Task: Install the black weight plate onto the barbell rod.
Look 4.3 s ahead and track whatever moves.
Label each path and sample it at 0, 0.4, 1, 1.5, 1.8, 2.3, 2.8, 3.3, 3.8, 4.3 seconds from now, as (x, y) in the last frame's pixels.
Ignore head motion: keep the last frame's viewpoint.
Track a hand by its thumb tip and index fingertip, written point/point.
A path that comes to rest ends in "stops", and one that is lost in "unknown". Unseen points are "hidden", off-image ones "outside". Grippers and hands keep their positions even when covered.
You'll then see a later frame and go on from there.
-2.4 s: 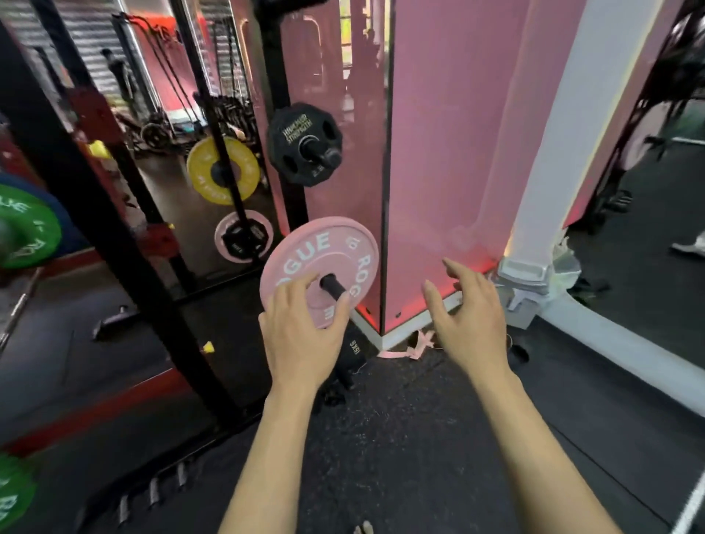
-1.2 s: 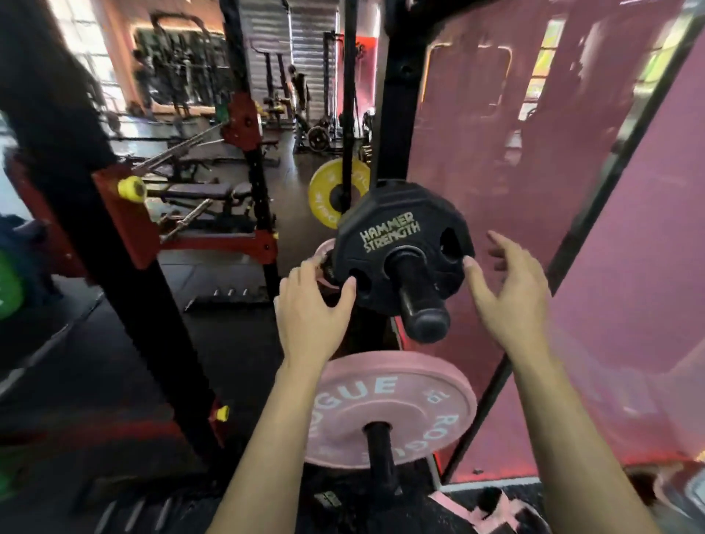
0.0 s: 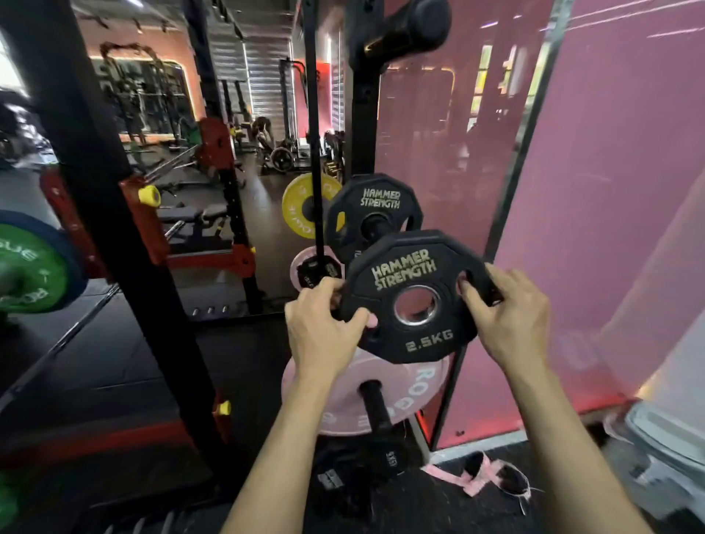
black 2.5 kg weight plate: (415, 301) (439, 423) outside outside outside outside outside outside outside (32, 277)
left hand: (366, 309)/(348, 290) (362, 446)/(344, 393) unknown
right hand: (465, 278)/(470, 269) (529, 416)/(526, 380) outside outside outside outside outside outside outside/(24, 286) outside/(73, 257)

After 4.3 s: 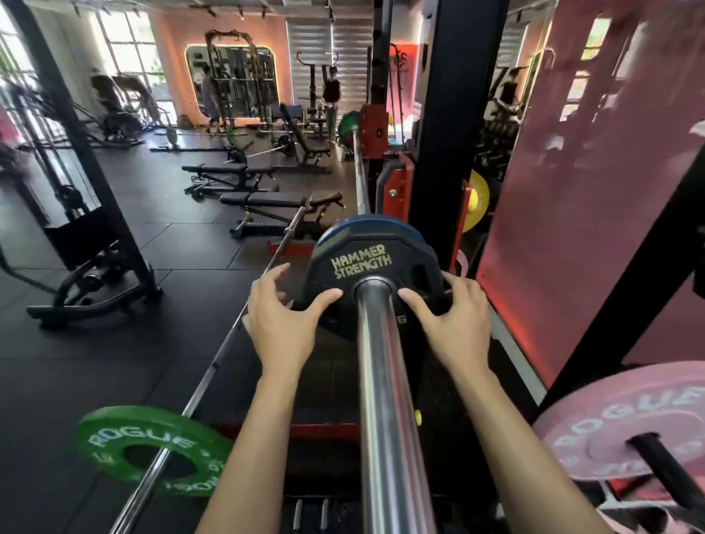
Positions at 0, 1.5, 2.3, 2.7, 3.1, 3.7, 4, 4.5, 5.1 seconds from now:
left hand: (337, 285)/(291, 264) outside unknown
right hand: (405, 288)/(438, 271) outside unknown

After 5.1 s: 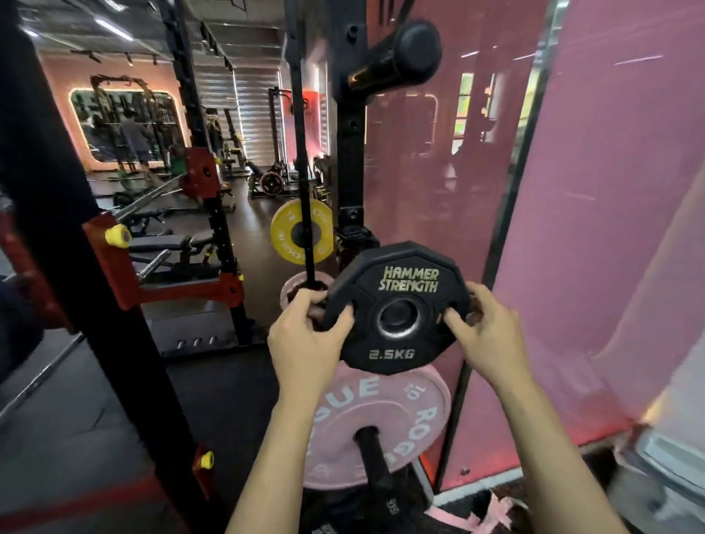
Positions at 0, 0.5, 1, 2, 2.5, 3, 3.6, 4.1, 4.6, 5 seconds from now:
black 2.5 kg weight plate: (398, 312) (438, 483) outside hidden outside outside outside outside outside outside
left hand: (348, 308)/(334, 307) (347, 476)/(323, 475) outside unknown
right hand: (446, 313)/(453, 290) (533, 498)/(537, 448) outside unknown

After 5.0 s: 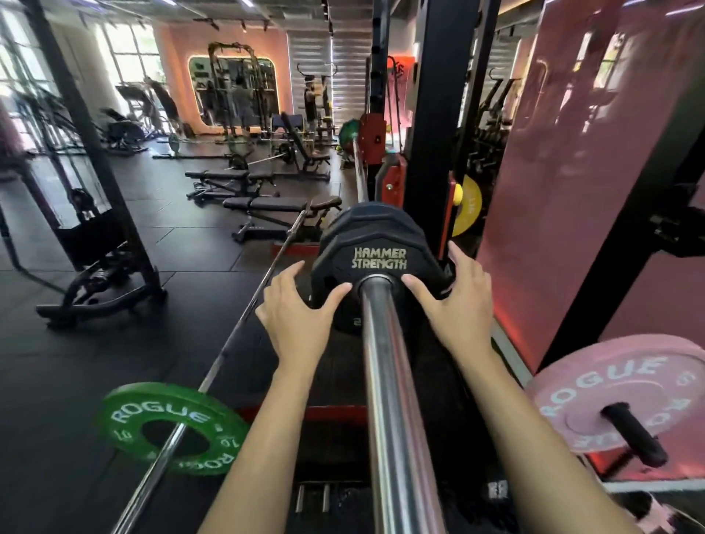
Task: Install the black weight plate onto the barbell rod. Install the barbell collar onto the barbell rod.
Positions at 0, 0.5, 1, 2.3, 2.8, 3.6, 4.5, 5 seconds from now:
black barbell collar clamp: (681, 231) (681, 231) (681, 231) (681, 231) (681, 231) (681, 231) outside outside
left hand: (347, 281)/(303, 264) (346, 274)/(304, 257) (334, 367)/(280, 333) outside outside (683, 262)/(659, 217) outside outside
right hand: (409, 274)/(454, 243) (401, 256)/(442, 226) (422, 348)/(458, 297) unknown

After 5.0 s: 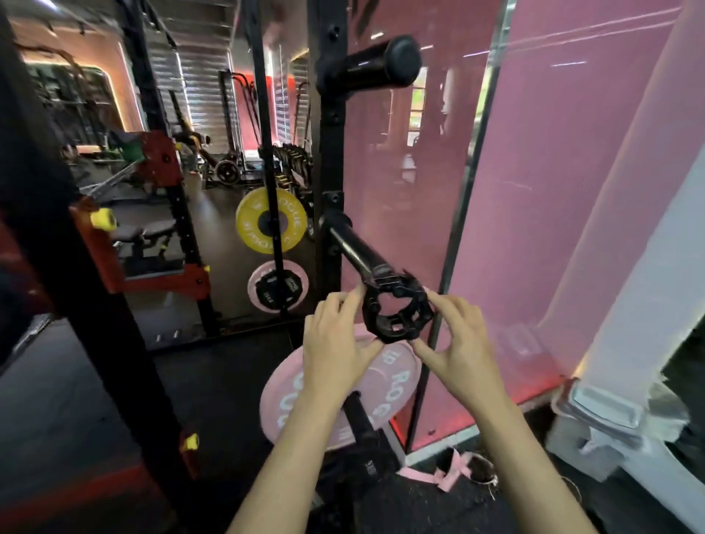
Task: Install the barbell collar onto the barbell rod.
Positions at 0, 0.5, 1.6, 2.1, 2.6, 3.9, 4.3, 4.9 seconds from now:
black barbell collar clamp: (397, 308) (351, 483) outside outside outside outside outside outside
left hand: (383, 335)/(362, 287) (337, 533)/(289, 459) outside outside outside outside outside outside
right hand: (414, 338)/(425, 289) (378, 528)/(387, 444) outside outside outside outside outside outside

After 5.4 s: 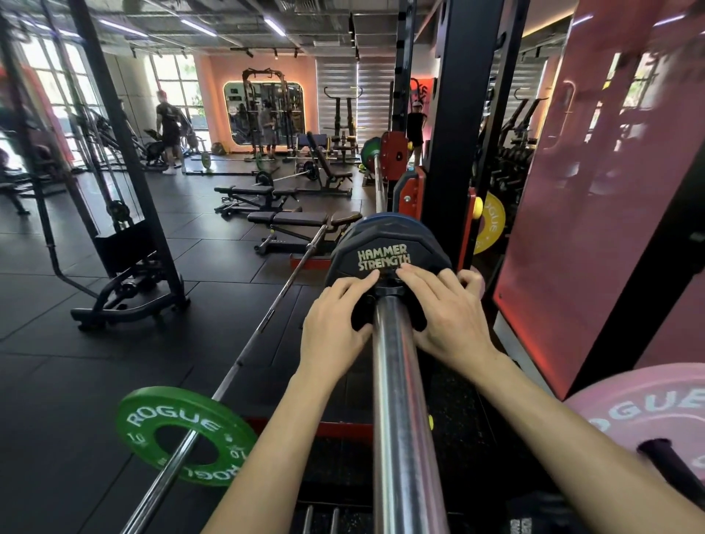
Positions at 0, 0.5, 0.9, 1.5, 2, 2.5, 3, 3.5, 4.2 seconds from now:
left hand: (370, 323)/(372, 271) (364, 362)/(345, 312) (354, 511)/(330, 431) outside unknown
right hand: (401, 320)/(404, 269) (410, 369)/(443, 310) outside/(470, 453) outside unknown

